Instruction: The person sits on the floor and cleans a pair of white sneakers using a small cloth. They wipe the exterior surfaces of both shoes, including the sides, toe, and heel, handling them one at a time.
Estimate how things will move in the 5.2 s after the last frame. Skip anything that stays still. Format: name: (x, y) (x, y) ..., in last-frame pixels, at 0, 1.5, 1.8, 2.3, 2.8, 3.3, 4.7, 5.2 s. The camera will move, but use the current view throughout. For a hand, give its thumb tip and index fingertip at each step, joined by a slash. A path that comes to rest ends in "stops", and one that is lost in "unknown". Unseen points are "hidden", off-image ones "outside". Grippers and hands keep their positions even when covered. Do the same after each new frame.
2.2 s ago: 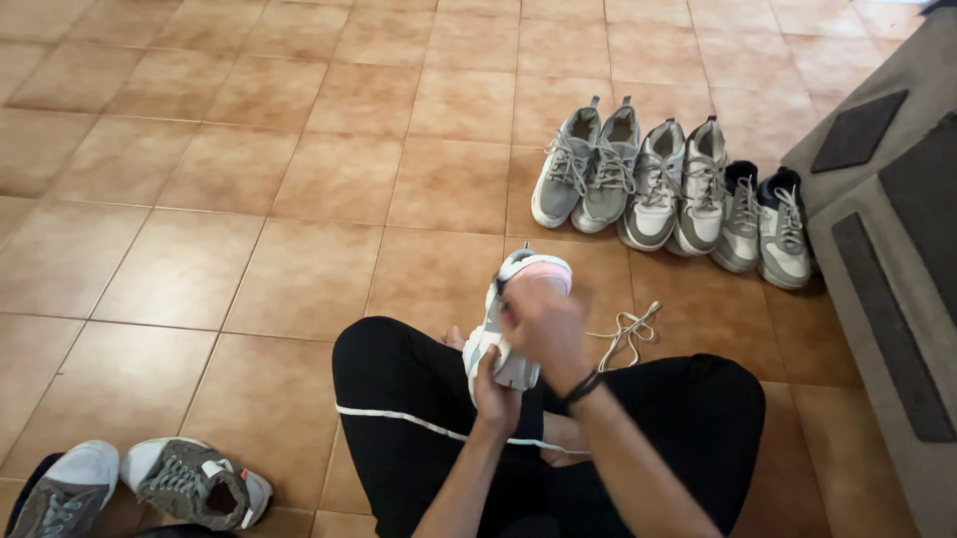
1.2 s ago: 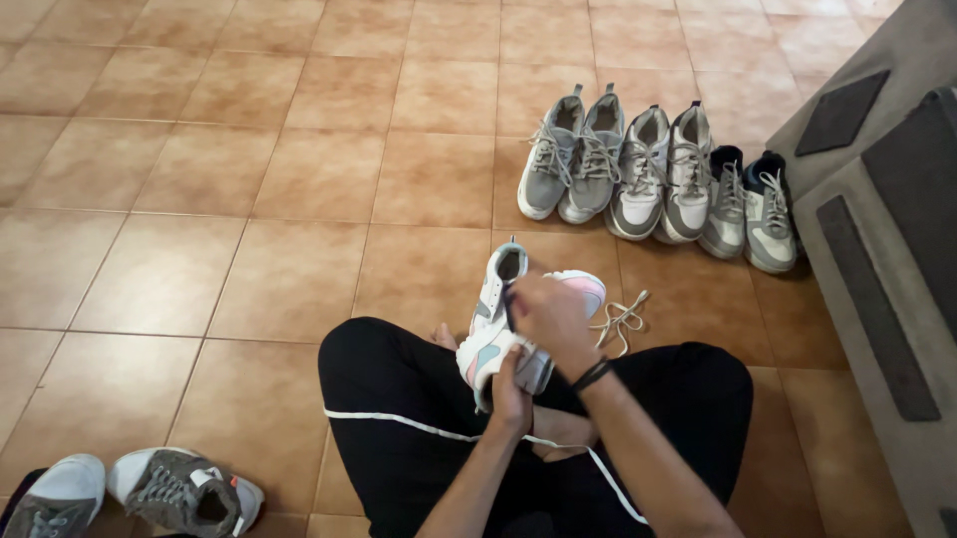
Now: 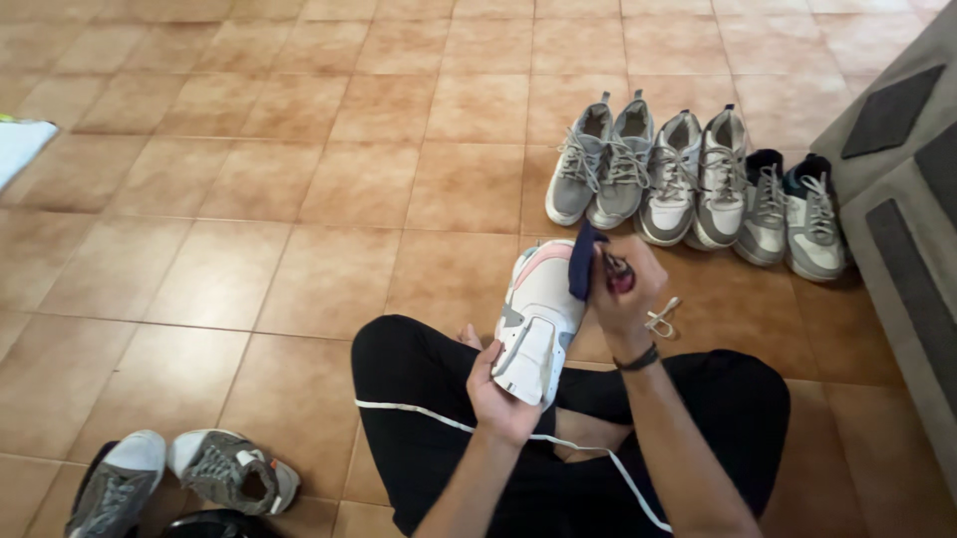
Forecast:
white sneaker with pink and blue panels: (538, 317) (501, 361) (501, 365) (510, 385) (502, 376) (498, 373) (509, 356) (511, 346)
small navy and pink cloth: (595, 263) (544, 357) (545, 360) (565, 376) (548, 343) (511, 367) (564, 343) (570, 310)
left hand: (495, 345)/(508, 317) (523, 374)/(520, 360) (530, 370)/(535, 368) (486, 441)/(459, 370) (501, 391)/(474, 361) (493, 383)/(466, 354) (502, 367)/(456, 320) (499, 368)/(460, 319)
right hand: (588, 258)/(599, 274) (539, 354)/(539, 342) (538, 363)/(538, 348) (551, 370)/(551, 370) (543, 334)/(547, 330) (512, 363)/(513, 355) (558, 343)/(564, 341) (561, 313)/(563, 309)

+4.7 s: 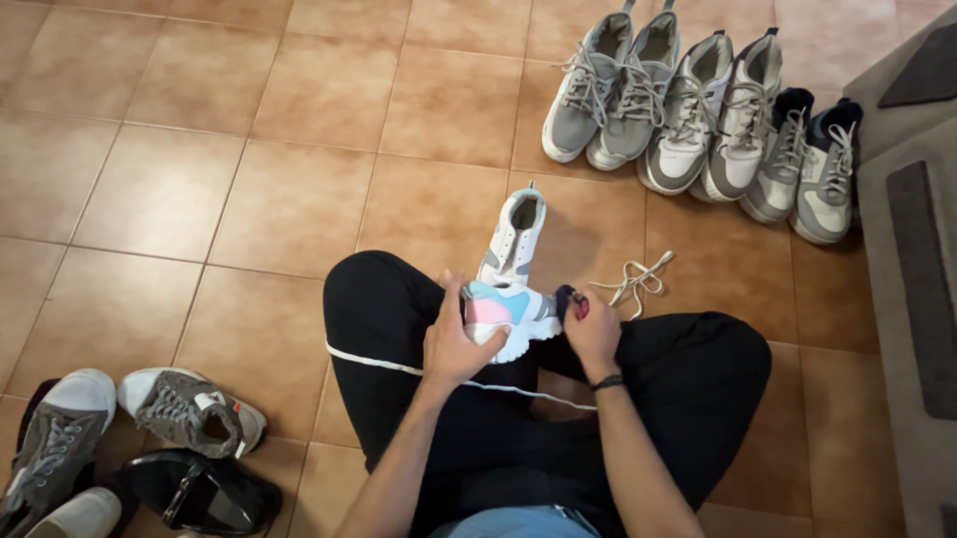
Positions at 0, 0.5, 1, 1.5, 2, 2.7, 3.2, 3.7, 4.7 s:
white sneaker with pink and blue panels: (511, 317) (518, 311) (555, 298) (586, 300) (476, 196) (461, 208) stops
white sneaker with pink and blue panels: (513, 242) (513, 242) (513, 242) (513, 242) (513, 242) (513, 242) (530, 258) (552, 284) (555, 284)
small navy and pink cloth: (570, 302) (583, 272) (598, 302) (600, 330) (689, 283) (667, 288) (657, 288) (659, 289) (589, 267)
left hand: (503, 329)/(454, 274) (503, 337)/(461, 278) (540, 360)/(505, 284) (559, 359)/(529, 284) (470, 247)/(412, 194) (505, 238)/(510, 213) (596, 247)/(601, 226) (599, 321)/(600, 304) (555, 299)/(533, 288)
right hand: (563, 301)/(569, 300) (573, 274)/(576, 270) (575, 301)/(581, 303) (598, 324)/(604, 328) (683, 278)/(692, 277) (660, 281)/(669, 279) (653, 283)/(662, 280) (657, 282)/(666, 281) (590, 272)/(604, 260)

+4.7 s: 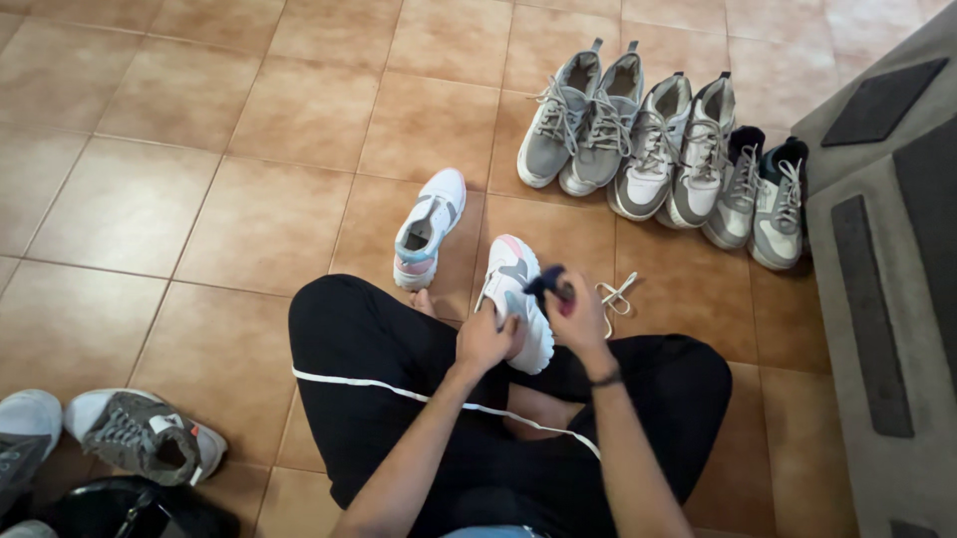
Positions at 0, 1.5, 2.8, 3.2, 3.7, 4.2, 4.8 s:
white sneaker with pink and blue panels: (516, 302) (515, 297) (495, 269) (489, 261) (481, 261) (481, 265) (490, 275)
small navy and pink cloth: (550, 285) (526, 242) (508, 292) (504, 311) (487, 329) (481, 324) (509, 330)
left hand: (518, 316)/(497, 306) (487, 292)/(491, 262) (479, 291)/(493, 257) (481, 285)/(491, 255) (491, 288)/(493, 262) (491, 283)/(489, 255) (480, 283)/(487, 265)
right hand: (551, 290)/(564, 278) (531, 251)/(536, 226) (504, 287)/(509, 280) (498, 309)/(504, 302) (483, 320)/(486, 314) (485, 319)/(486, 313) (501, 331)/(507, 325)

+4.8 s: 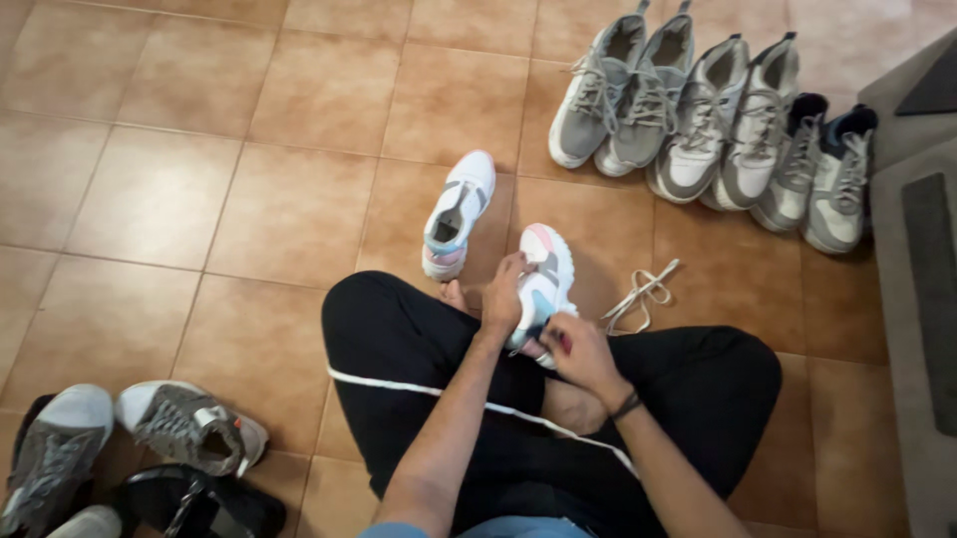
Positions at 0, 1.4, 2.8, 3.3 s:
small navy and pink cloth: (552, 336) (571, 320) (550, 311) (561, 280)
left hand: (518, 282)/(526, 263) (521, 276)/(526, 266) (534, 308)/(520, 277) (536, 310)/(522, 278)
right hand: (543, 338)/(549, 331) (565, 326)/(567, 316) (552, 315)/(555, 312) (563, 285)/(562, 274)

